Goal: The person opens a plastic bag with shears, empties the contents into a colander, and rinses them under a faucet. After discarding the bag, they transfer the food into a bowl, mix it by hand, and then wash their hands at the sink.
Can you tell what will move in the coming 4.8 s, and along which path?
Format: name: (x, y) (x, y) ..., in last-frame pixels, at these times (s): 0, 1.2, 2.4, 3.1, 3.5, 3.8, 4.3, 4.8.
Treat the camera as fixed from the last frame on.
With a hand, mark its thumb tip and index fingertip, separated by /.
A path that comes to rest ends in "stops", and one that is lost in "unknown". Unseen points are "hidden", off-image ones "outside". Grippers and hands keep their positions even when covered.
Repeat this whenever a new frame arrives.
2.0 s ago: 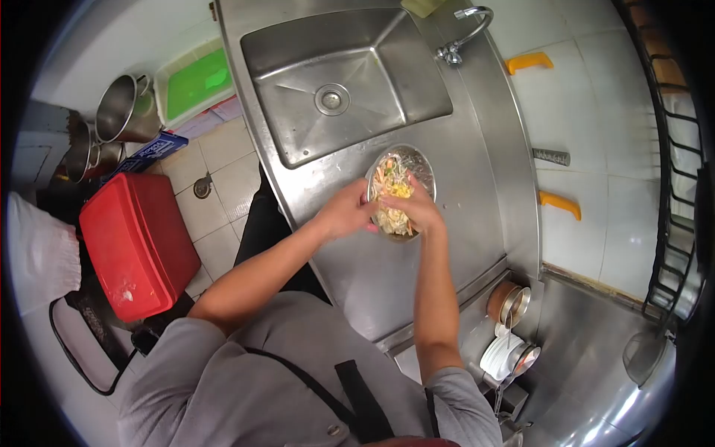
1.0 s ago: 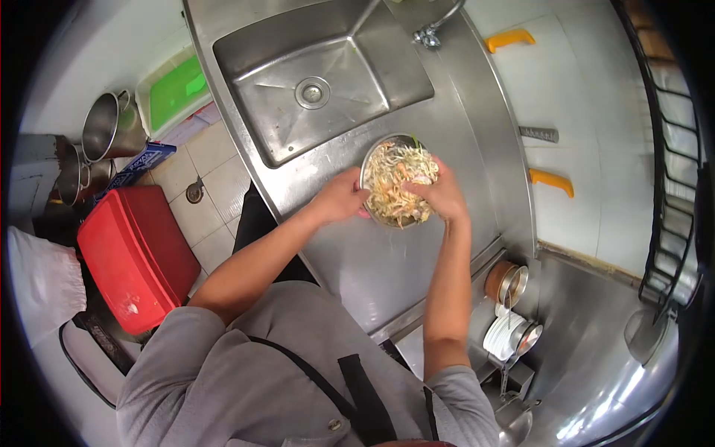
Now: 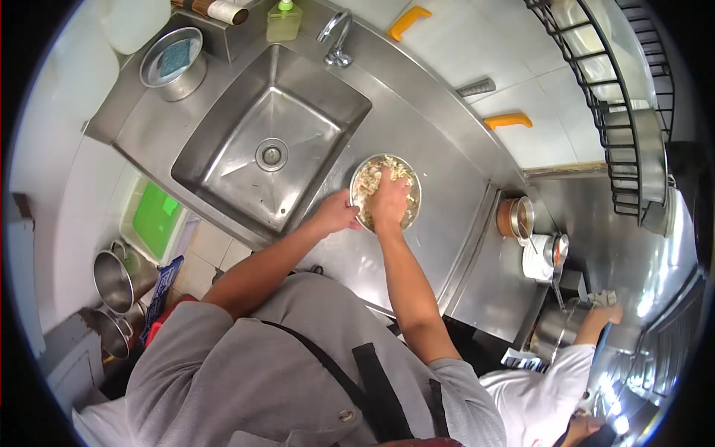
round steel mixing bowl: (385, 193) (378, 193) (384, 198) (378, 205) (383, 205) (388, 207) (404, 217) (403, 207)
shredded vegetable mixture: (383, 188) (373, 188) (381, 199) (375, 205) (380, 202) (385, 208) (406, 211) (399, 201)
left hand: (358, 206)/(356, 205) outside (357, 185)/(352, 193) (353, 185)/(352, 196) (355, 195)/(348, 202) (363, 205)/(361, 214) (383, 219)/(378, 222) (386, 207)/(385, 214)
right hand: (374, 196)/(386, 168) (369, 200)/(377, 172) (396, 204)/(404, 192) (382, 202)/(392, 180) (389, 195)/(398, 174) (390, 208)/(398, 187) (406, 210)/(408, 193) (387, 205)/(391, 196)

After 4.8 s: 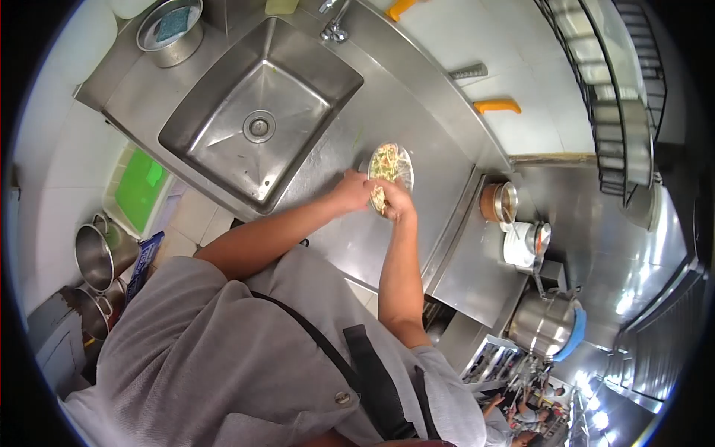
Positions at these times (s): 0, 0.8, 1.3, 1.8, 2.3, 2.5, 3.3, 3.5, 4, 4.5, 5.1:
round steel mixing bowl: (390, 179) (369, 177) (366, 177) (373, 188) (375, 189) (373, 192) (371, 189) (368, 188) (366, 191) (366, 182) (363, 188)
shredded vegetable mixture: (385, 174) (362, 178) (367, 176) (378, 190) (367, 186) (372, 193) (369, 184) (367, 186) (362, 188) (363, 177) (360, 188)
left hand: (373, 178)/(371, 185) (351, 162)/(353, 170) (344, 166)/(343, 175) (353, 176)/(346, 184) (353, 179)/(348, 188) (351, 179)/(346, 187) (351, 174)/(350, 182) (346, 172)/(344, 179) (346, 166)/(343, 175) stops
right hand: (374, 177)/(377, 169) (356, 172)/(373, 159) (378, 179)/(388, 167) (379, 189)/(387, 182) (360, 185)/(371, 178) (377, 191)/(383, 184) (373, 194)/(386, 183) (382, 191)/(394, 181) (363, 193)/(373, 176) (381, 189)/(395, 171) (370, 185)/(371, 173)

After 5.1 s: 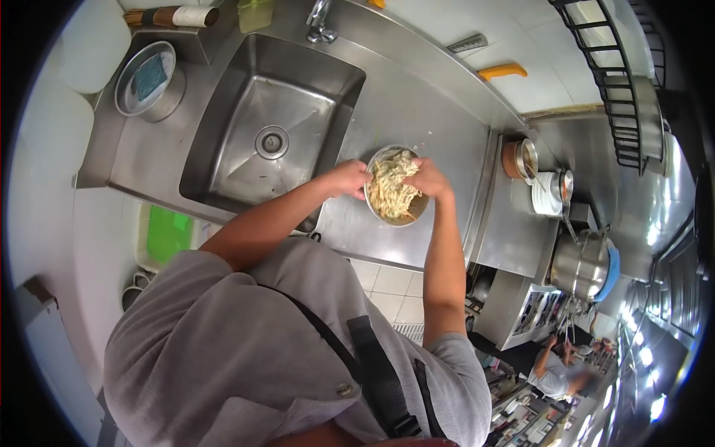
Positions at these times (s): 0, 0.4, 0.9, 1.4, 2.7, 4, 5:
shredded vegetable mixture: (393, 186) (392, 171) (399, 181) (396, 188) (400, 185) (408, 191) (398, 178)
left hand: (373, 173)/(371, 179) (379, 181)/(378, 184) (388, 209)/(387, 209) (382, 204)/(381, 205) (387, 199)/(387, 198) stops
right hand: (403, 181)/(400, 168) (404, 184)/(403, 157) (398, 192)/(396, 167) (408, 185)/(400, 163) (399, 199)/(395, 176) (421, 198)/(414, 170) (413, 175)/(409, 154)

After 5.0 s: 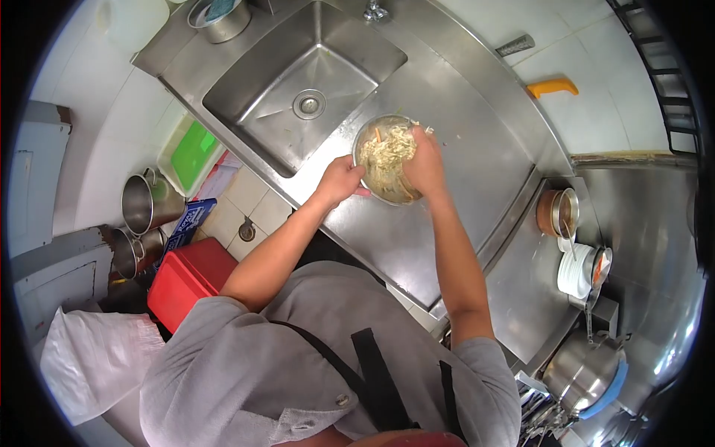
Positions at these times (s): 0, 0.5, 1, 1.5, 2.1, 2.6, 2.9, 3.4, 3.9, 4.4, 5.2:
round steel mixing bowl: (391, 160) (395, 154) (383, 143) (384, 189) (399, 229) (405, 236) (396, 233) (393, 213) (395, 208) (393, 178) (380, 151)
shredded vegetable mixture: (390, 151) (388, 152) (377, 133) (384, 185) (399, 223) (404, 230) (393, 225) (391, 211) (396, 208) (393, 177) (374, 139)
left hand: (365, 164)/(368, 169) (363, 154)/(365, 161) (355, 134)/(353, 141) (355, 169)/(359, 174) (432, 138)/(430, 135) (438, 197)/(441, 196) (433, 201)/(437, 196) (389, 179)/(391, 167) (392, 176)/(393, 168) (367, 161)/(359, 155) (356, 141)/(349, 139)
right hand: (409, 154)/(411, 128) (391, 156)/(403, 138) (394, 140)/(410, 120) (374, 185)/(400, 185) (393, 232)/(421, 227) (398, 246)/(417, 228) (384, 236)/(420, 223) (399, 218)/(416, 212) (407, 212)/(429, 205) (407, 186)/(430, 178) (377, 142)/(396, 136)

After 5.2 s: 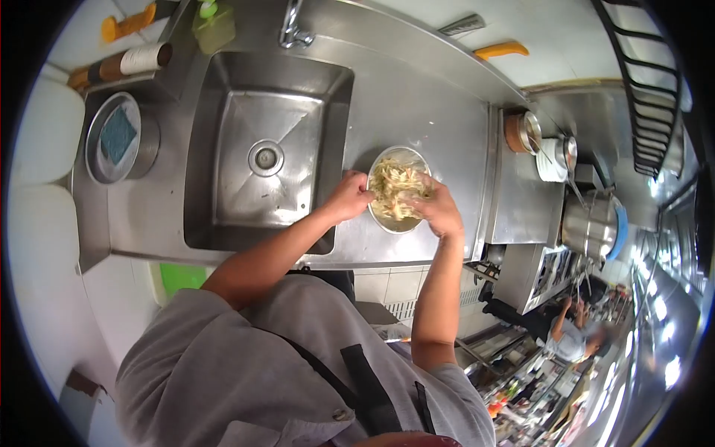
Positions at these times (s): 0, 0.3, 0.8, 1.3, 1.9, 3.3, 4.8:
round steel mixing bowl: (399, 189) (396, 187) (399, 169) (390, 179) (390, 175) (401, 170) (392, 165)
shredded vegetable mixture: (398, 189) (384, 192) (389, 172) (389, 187) (397, 189) (391, 169) (385, 168)
left hand: (372, 191)/(363, 192) (370, 189)/(360, 191) (381, 190)/(376, 189) (380, 208)/(372, 215) (379, 204)/(373, 209) (392, 202)/(383, 206) (367, 172)/(364, 173)
right hand: (407, 194)/(410, 174) (379, 198)/(378, 167) (393, 184)/(397, 154) (398, 182)/(390, 156) (398, 191)/(398, 168) (398, 174)/(399, 151) (381, 181)/(385, 156)

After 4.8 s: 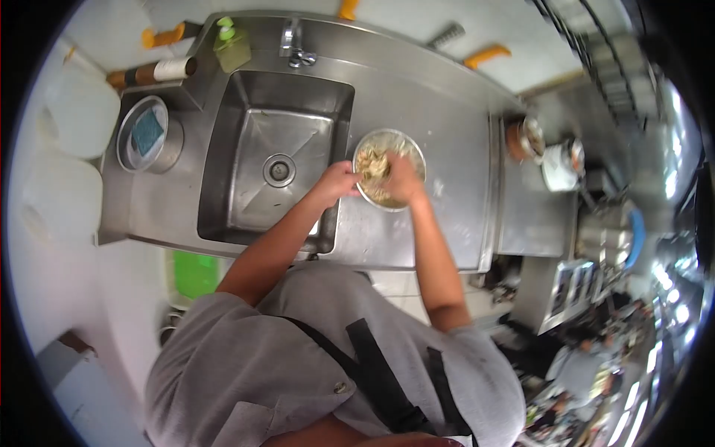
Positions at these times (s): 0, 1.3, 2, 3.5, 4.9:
round steel mixing bowl: (389, 169) (375, 172) (383, 175) (387, 167) (387, 167)
shredded vegetable mixture: (379, 168) (377, 173) (371, 183) (382, 170) (382, 170)
left hand: (362, 172)/(361, 174) (350, 178)/(348, 185) (350, 165)/(350, 170) (331, 79)/(326, 77) (268, 133)/(277, 136)
right hand: (377, 181)/(380, 158) (381, 167)/(388, 150) (365, 181)/(365, 157) (406, 163)/(406, 154) (273, 112)/(262, 119)

